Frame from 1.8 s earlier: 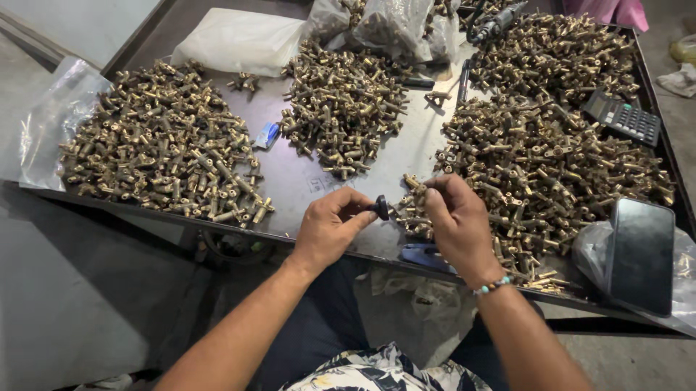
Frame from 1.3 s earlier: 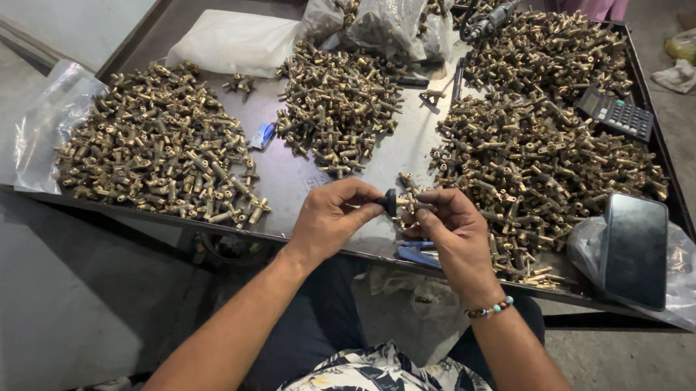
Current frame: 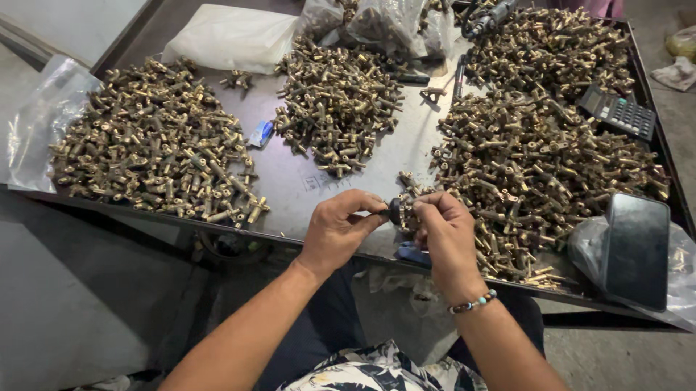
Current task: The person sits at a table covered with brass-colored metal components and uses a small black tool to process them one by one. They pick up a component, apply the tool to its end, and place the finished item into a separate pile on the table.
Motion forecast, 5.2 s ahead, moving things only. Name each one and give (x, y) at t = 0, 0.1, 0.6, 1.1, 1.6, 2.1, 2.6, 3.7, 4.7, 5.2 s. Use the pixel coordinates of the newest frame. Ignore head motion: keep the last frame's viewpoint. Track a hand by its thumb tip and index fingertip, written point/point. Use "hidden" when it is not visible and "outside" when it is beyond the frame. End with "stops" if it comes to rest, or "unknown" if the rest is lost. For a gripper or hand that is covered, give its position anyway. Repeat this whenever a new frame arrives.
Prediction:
small black knob-shaped tool: (394, 211) (393, 211) (390, 204) (390, 210) (384, 198) (389, 203) (391, 219) (381, 208) (396, 208) (394, 222)
brass valve component: (409, 210) (408, 210) (418, 185) hidden hidden hidden hidden hidden hidden hidden
brass valve component: hidden hidden hidden (405, 180) (418, 190) (410, 204) (408, 218) (391, 137) stops
brass valve component: hidden hidden hidden hidden hidden hidden hidden (399, 201) (414, 210) (409, 221)
left hand: (384, 218)/(382, 208) (383, 219)/(381, 208) (382, 211)/(377, 203) (382, 216)/(377, 209) (377, 207)/(372, 202) (382, 212)/(378, 203) (382, 216)/(386, 211) (371, 215)/(367, 206) (387, 214)/(389, 203) (385, 219)/(387, 217)
right hand: (418, 202)/(416, 205) (418, 201)/(415, 205) (433, 176)/(427, 168) (402, 184)/(413, 174) (427, 185)/(428, 179) (420, 207)/(417, 199) (411, 228)/(409, 217) (402, 208)/(397, 200) (432, 205)/(423, 224) (415, 220)/(409, 220)

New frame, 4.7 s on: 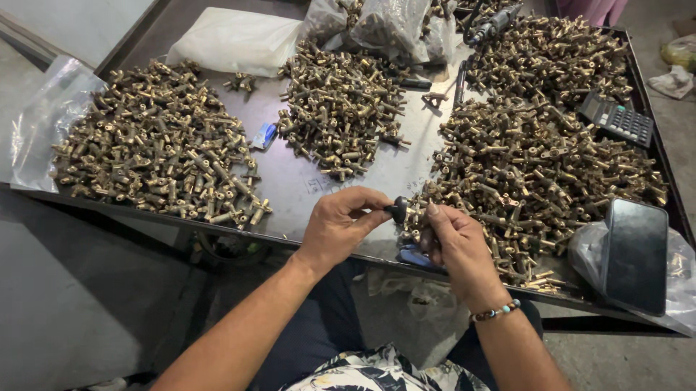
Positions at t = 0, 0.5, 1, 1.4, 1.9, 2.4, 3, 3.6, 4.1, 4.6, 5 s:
small black knob-shaped tool: (398, 210) (396, 224) (408, 227) (382, 218) (386, 221) (376, 205) (381, 214) (389, 224) (398, 223) (386, 213) (380, 208)
brass valve component: (415, 212) (410, 223) (421, 227) hidden hidden hidden hidden hidden hidden hidden hidden
brass valve component: hidden hidden hidden hidden (412, 198) (408, 204) (401, 219) (403, 224) (415, 225) (403, 216) (417, 210)
left hand: (389, 216)/(391, 204) (386, 221)/(389, 219) (392, 236)/(393, 224) (375, 226)/(372, 216) (377, 229)/(374, 220) (369, 213)/(367, 207) (372, 220)/(373, 210) (378, 223)/(382, 215) (382, 230)/(386, 219) (377, 220)/(377, 209) (373, 215)/(373, 203)
right hand: (433, 207)/(424, 226) (416, 222)/(410, 222) (431, 219)/(422, 238) (407, 152)/(415, 119) (413, 207)/(418, 195) (411, 215)/(413, 208) (407, 226)/(402, 221) (409, 235)/(406, 219) (419, 223)/(415, 237) (409, 210)/(414, 226) (429, 207)/(428, 221)

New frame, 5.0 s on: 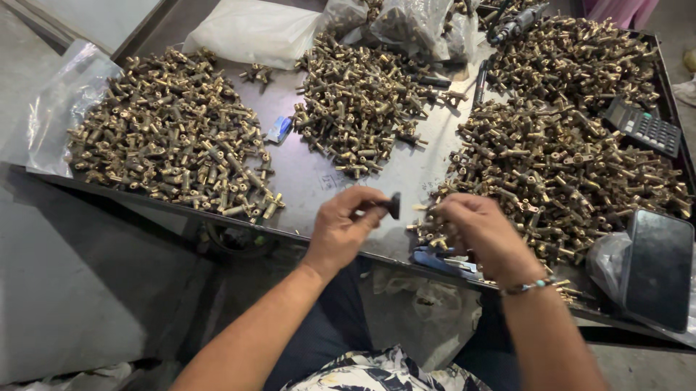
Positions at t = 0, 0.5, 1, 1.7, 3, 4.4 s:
small black knob-shaped tool: (393, 205) (392, 206) (394, 205) (391, 200) (404, 216) (389, 207)
left hand: (384, 212)/(385, 200) (384, 209)/(380, 202) (386, 210)/(382, 201) (381, 206)/(381, 201) (393, 222)/(394, 213) (380, 213)/(377, 204)
right hand: (441, 206)/(440, 220) (409, 195)/(409, 171) (413, 209)/(418, 201) (405, 217)/(406, 201) (426, 226)/(424, 218) (412, 175)/(421, 129)

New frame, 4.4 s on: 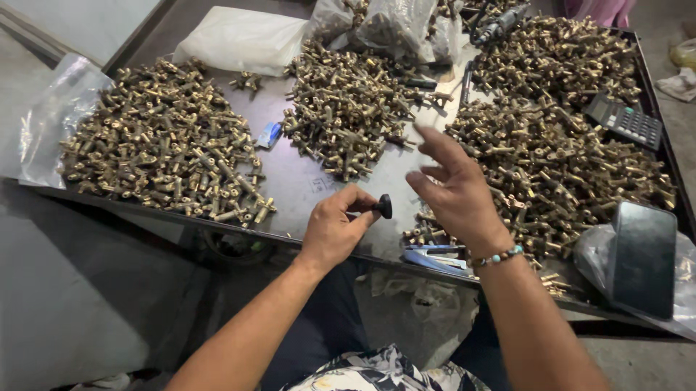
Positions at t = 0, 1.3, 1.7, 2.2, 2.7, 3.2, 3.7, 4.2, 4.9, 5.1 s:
small black knob-shaped tool: (384, 206) (387, 203) (389, 205) (390, 204) (393, 210) (392, 214) (387, 217) (398, 223) (393, 211) (390, 213)
brass valve component: hidden (423, 213) (434, 216) (420, 211) (410, 213) (405, 218) (403, 221) (415, 225) (436, 185) hidden
left hand: (376, 213)/(373, 203) (379, 212)/(377, 205) (381, 211)/(379, 205) (381, 213)/(381, 205) (383, 217)/(383, 206) (382, 221)/(383, 210) (379, 204)/(382, 206) (389, 233)/(388, 220) (385, 217)/(380, 208) (383, 219)/(379, 211)
right hand: (404, 173)/(411, 129) (433, 212)/(427, 207) (442, 192)/(432, 190) (427, 207)/(425, 195) (417, 214)/(416, 188) (409, 221)/(409, 194) (408, 231)/(415, 219) (425, 224)/(419, 230) (447, 183)/(441, 173) (416, 160)/(439, 101)

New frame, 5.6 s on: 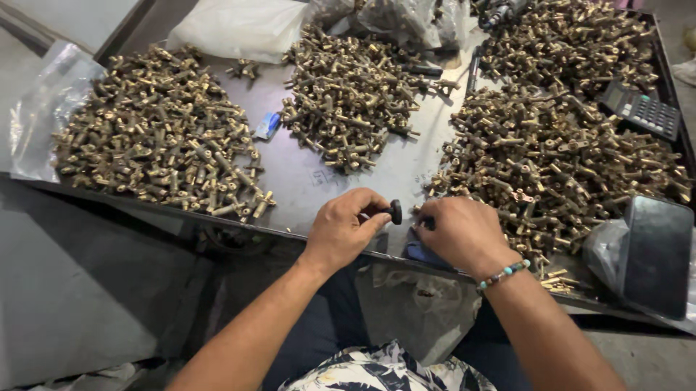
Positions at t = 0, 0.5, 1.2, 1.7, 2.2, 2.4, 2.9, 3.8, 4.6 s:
brass valve component: (419, 215) (428, 203) (416, 209) (407, 213) (422, 213) (435, 171) hidden hidden hidden
brass valve component: hidden hidden hidden hidden hidden hidden (431, 209) (418, 206) (408, 212)
left hand: (387, 216)/(382, 207) (383, 211)/(381, 204) (385, 213)/(384, 204) (378, 201)/(385, 196) (389, 221)/(386, 210) (385, 211)/(381, 200) (391, 219)/(386, 209) (383, 214)/(380, 203) (380, 210)/(388, 203)
right hand: (419, 231)/(425, 224) (445, 209)/(439, 198) (423, 213)/(422, 205) (411, 223)/(414, 213) (427, 207)/(423, 207) (437, 166)/(443, 151) (426, 221)/(434, 203) (425, 212)/(425, 200) (409, 223)/(411, 209)

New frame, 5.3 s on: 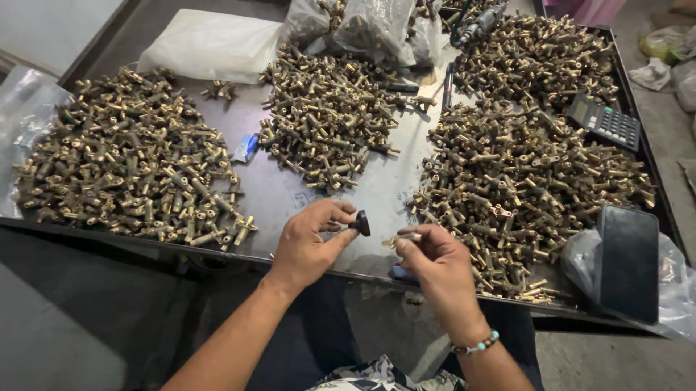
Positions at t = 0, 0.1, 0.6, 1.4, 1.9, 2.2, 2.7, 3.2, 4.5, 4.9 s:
small black knob-shaped tool: (361, 223) (364, 228) (361, 228) (369, 226) (360, 222) (325, 221) (330, 228) (328, 219) (334, 227) (336, 229)
left hand: (352, 233)/(348, 219) (353, 239)/(351, 226) (355, 239)/(348, 230) (362, 235)/(356, 223) (355, 231)/(351, 211) (338, 210)/(333, 213) (347, 222)/(333, 227) (346, 210)/(337, 223) (333, 207)/(333, 225) (335, 209)/(332, 229)
right hand: (401, 243)/(400, 236) (400, 242)/(398, 236) (406, 243)/(418, 223) (481, 209)/(489, 206) (416, 188)/(424, 173) (329, 148)/(338, 134) (305, 122)/(316, 118) (349, 160)/(353, 145) (357, 154)/(356, 153) (365, 152)/(360, 152)

